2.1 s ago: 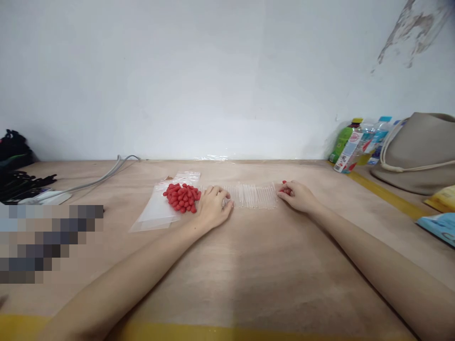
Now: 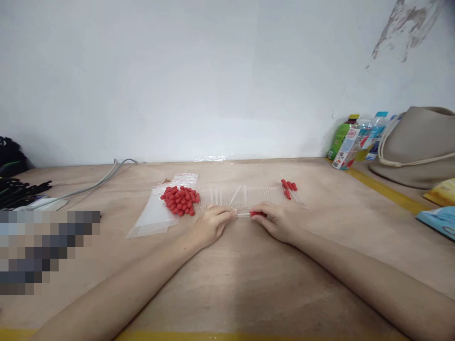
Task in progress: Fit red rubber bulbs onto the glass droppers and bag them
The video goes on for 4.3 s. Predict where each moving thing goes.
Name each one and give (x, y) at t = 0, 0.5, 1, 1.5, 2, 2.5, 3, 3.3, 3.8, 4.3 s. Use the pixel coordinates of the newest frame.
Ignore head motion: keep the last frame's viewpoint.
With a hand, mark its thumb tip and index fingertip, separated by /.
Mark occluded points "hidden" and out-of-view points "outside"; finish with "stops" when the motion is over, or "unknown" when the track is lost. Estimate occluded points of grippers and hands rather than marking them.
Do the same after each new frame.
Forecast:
red rubber bulb: (256, 214) (257, 218) (255, 220) (256, 211) (292, 163) (294, 177) hidden hidden hidden hidden
clear glass dropper tube: (240, 215) (241, 219) (242, 221) (242, 215) (287, 184) hidden hidden hidden hidden hidden
red rubber bulb: (287, 194) (287, 194) (287, 194) (287, 194) (287, 194) (287, 194) (286, 191) (286, 191) (274, 192) (251, 208)
clear glass dropper tube: (235, 195) (235, 195) (235, 195) (235, 195) (235, 195) (235, 195) (235, 195) (236, 194) (234, 191) (231, 209)
left hand: (231, 218)/(239, 216) (230, 219)/(238, 220) (233, 223)/(241, 220) (237, 221)/(242, 215) (236, 220)/(238, 210) (236, 220)/(239, 214) (231, 210)/(230, 207) (235, 196)/(232, 194) (232, 190)/(230, 194) (223, 211)/(228, 211)
right hand: (257, 216)/(250, 216) (257, 220)/(252, 221) (254, 224)/(251, 222) (252, 216)/(248, 212) (286, 165)/(286, 159) (286, 180)/(290, 178) (287, 194)/(283, 193) (286, 195)/(284, 192) (274, 190)/(273, 188) (253, 212)/(247, 211)

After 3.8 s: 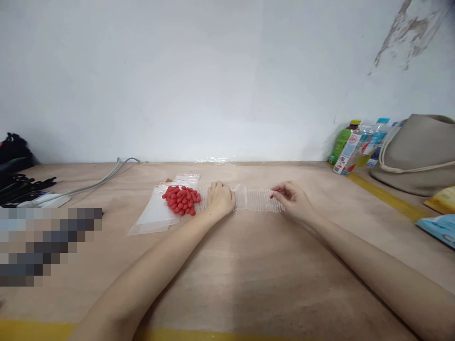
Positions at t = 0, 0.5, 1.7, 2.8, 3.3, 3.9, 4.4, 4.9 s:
red rubber bulb: (274, 194) (252, 210) (254, 222) (292, 165) hidden hidden hidden hidden
clear glass dropper tube: (235, 192) (231, 210) (240, 222) (292, 187) hidden hidden hidden hidden
clear glass dropper tube: hidden hidden hidden hidden hidden (274, 200) (274, 199) (253, 206)
left hand: (233, 192)/(230, 195) (223, 212)/(228, 212) (224, 223)/(240, 221) (237, 223)/(240, 225) (237, 223)/(240, 226) (222, 209)/(220, 207) (201, 197)/(195, 198) (227, 224)/(230, 223)
right hand: (274, 193)/(273, 191) (253, 214)/(247, 212) (250, 227)/(248, 227) (288, 169)/(288, 161) (284, 182)/(287, 178) (274, 200)/(278, 206) (277, 202)/(279, 208) (261, 215)/(255, 209)

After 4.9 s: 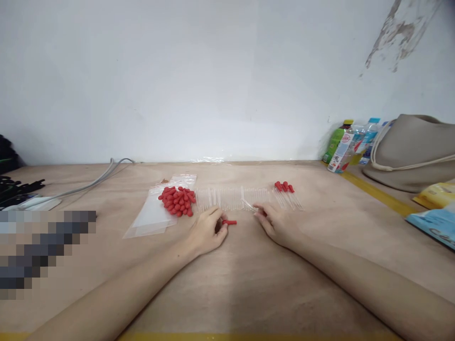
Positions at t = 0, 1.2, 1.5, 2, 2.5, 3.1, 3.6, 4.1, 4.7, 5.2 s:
red rubber bulb: (229, 223) (231, 217) (234, 223) (232, 225) (232, 225) (284, 180) (286, 185) hidden hidden hidden
clear glass dropper tube: (251, 206) (245, 220) (247, 224) (246, 224) (243, 224) (292, 195) hidden hidden hidden hidden
clear glass dropper tube: hidden hidden hidden hidden hidden hidden hidden hidden (275, 190) (241, 218)
left hand: (225, 224)/(228, 223) (234, 219)/(236, 219) (236, 224)/(239, 226) (239, 228)/(239, 227) (238, 228)/(239, 226) (235, 225)/(239, 212) (234, 225)/(239, 216) (235, 225)/(239, 218) (213, 203)/(210, 199) (194, 195)/(188, 194)
right hand: (259, 214)/(253, 209) (254, 224)/(252, 225) (254, 223)/(252, 225) (252, 224)/(251, 228) (248, 225)/(251, 234) (289, 187)/(295, 196) (282, 194)/(285, 200) (283, 195)/(284, 201) (279, 193)/(280, 199) (256, 218)/(258, 220)

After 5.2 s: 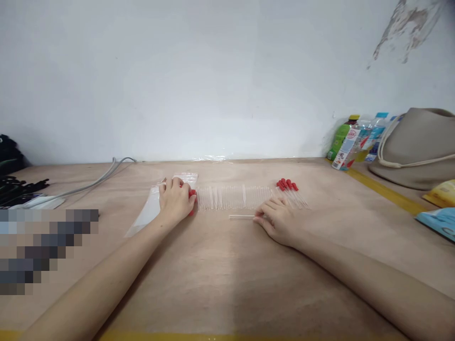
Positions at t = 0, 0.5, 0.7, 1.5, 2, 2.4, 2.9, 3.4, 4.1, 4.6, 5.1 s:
red rubber bulb: hidden hidden hidden (229, 212) (233, 219) (232, 218) (234, 219) (234, 223) (252, 189) (288, 183) hidden
clear glass dropper tube: (243, 217) (240, 220) (242, 223) (244, 214) (243, 219) (245, 218) (244, 220) (243, 222) (266, 197) hidden hidden
left hand: (195, 194)/(189, 193) (205, 195)/(205, 197) (222, 211)/(224, 213) (233, 215)/(235, 214) (235, 222)/(239, 221) (236, 222)/(237, 220) (238, 223)/(242, 220) (240, 228)/(244, 225) (232, 216)/(235, 201) (232, 218)/(235, 210) (232, 218)/(234, 213)
right hand: (258, 217)/(260, 219) (248, 226)/(246, 222) (250, 222)/(249, 225) (254, 217)/(246, 214) (253, 220)/(247, 220) (252, 218)/(246, 218) (252, 221)/(245, 219) (250, 223)/(243, 225) (265, 197)/(268, 204) (284, 187)/(291, 197) (285, 191)/(288, 197)

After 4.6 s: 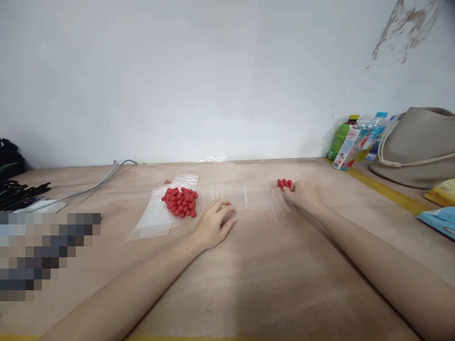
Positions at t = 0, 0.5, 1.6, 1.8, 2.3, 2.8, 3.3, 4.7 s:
red rubber bulb: hidden hidden hidden hidden hidden hidden (214, 196) (235, 223)
clear glass dropper tube: hidden hidden hidden hidden (240, 216) (244, 217) (249, 212) (247, 222)
left hand: (234, 220)/(237, 211) (234, 220)/(236, 214) (233, 218)/(235, 214) (230, 216)/(229, 210) (201, 195)/(199, 191) (198, 197)/(194, 196) (212, 196)/(214, 196) (240, 226)/(243, 226)
right hand: (285, 188)/(292, 197) (286, 192)/(290, 198) (284, 192)/(292, 198) (292, 187)/(303, 194) (255, 218)/(251, 219) (257, 220)/(248, 216) (261, 216)/(252, 212) (257, 223)/(250, 224)

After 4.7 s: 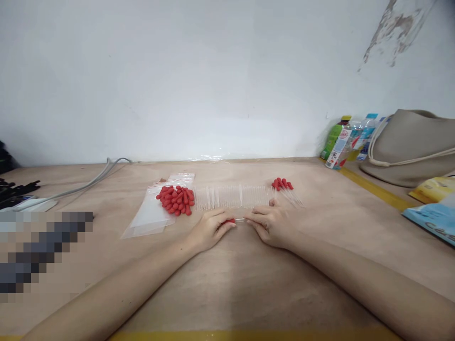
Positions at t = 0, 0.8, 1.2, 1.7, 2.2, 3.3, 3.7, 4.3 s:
red rubber bulb: (230, 221) (230, 221) (281, 172) (282, 180) hidden hidden hidden hidden
clear glass dropper tube: (242, 220) (241, 220) (292, 186) hidden hidden hidden hidden hidden
red rubber bulb: hidden hidden hidden hidden hidden hidden (195, 191) (227, 214)
clear glass dropper tube: hidden hidden hidden hidden hidden (255, 193) (254, 198) (241, 212)
left hand: (234, 223)/(237, 223) (236, 224)/(240, 217) (233, 223)/(237, 207) (233, 223)/(238, 211) (233, 223)/(238, 214) (193, 192)/(187, 193) (198, 194)/(198, 193) (229, 215)/(233, 212)
right hand: (251, 220)/(245, 222) (246, 220)/(245, 224) (287, 182)/(289, 187) (281, 186)/(288, 192) (279, 189)/(281, 193) (264, 197)/(263, 197) (262, 202)/(257, 201) (251, 215)/(247, 215)

